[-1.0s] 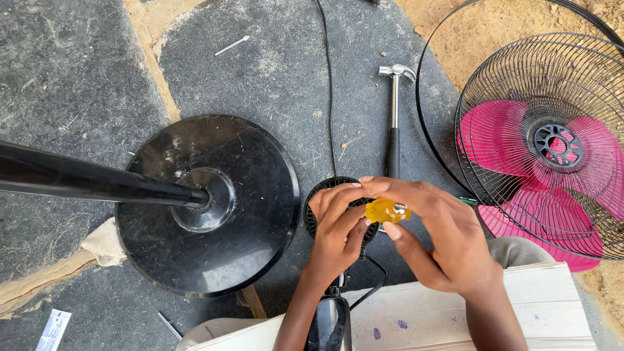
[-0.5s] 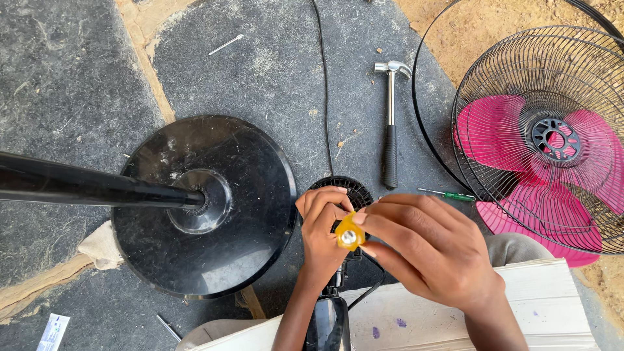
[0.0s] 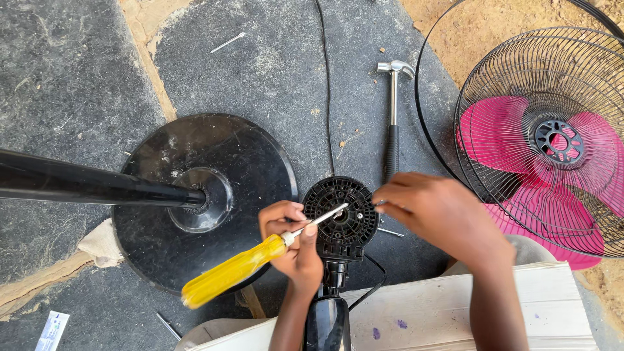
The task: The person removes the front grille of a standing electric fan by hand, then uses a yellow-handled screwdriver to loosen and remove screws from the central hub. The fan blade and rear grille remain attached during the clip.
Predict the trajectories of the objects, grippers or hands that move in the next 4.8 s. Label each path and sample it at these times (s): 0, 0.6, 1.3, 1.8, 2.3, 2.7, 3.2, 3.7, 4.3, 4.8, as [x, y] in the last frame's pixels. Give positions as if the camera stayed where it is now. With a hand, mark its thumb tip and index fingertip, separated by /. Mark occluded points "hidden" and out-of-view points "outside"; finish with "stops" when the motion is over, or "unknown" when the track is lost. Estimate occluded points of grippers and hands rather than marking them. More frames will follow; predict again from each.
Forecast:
yellow-handled screwdriver: [265, 252] [273, 268] [274, 258] [273, 253] [274, 251] [272, 249] [274, 256] [288, 259] [289, 254] [270, 313]
left hand: [314, 222]/[303, 227] [316, 224]/[302, 230] [316, 219]/[304, 221] [314, 217]/[303, 219] [315, 217]/[304, 219] [313, 214]/[304, 215] [305, 211]/[291, 217] [312, 214]/[301, 220] [313, 209]/[302, 213] [318, 286]/[317, 285]
right hand: [378, 212]/[378, 199] [359, 213]/[367, 212] [359, 219]/[368, 217] [365, 220]/[366, 214] [367, 223]/[374, 218] [369, 219]/[368, 213] [367, 217]/[376, 216] [371, 219]/[370, 212] [397, 184]/[395, 173] [365, 193]/[365, 182]

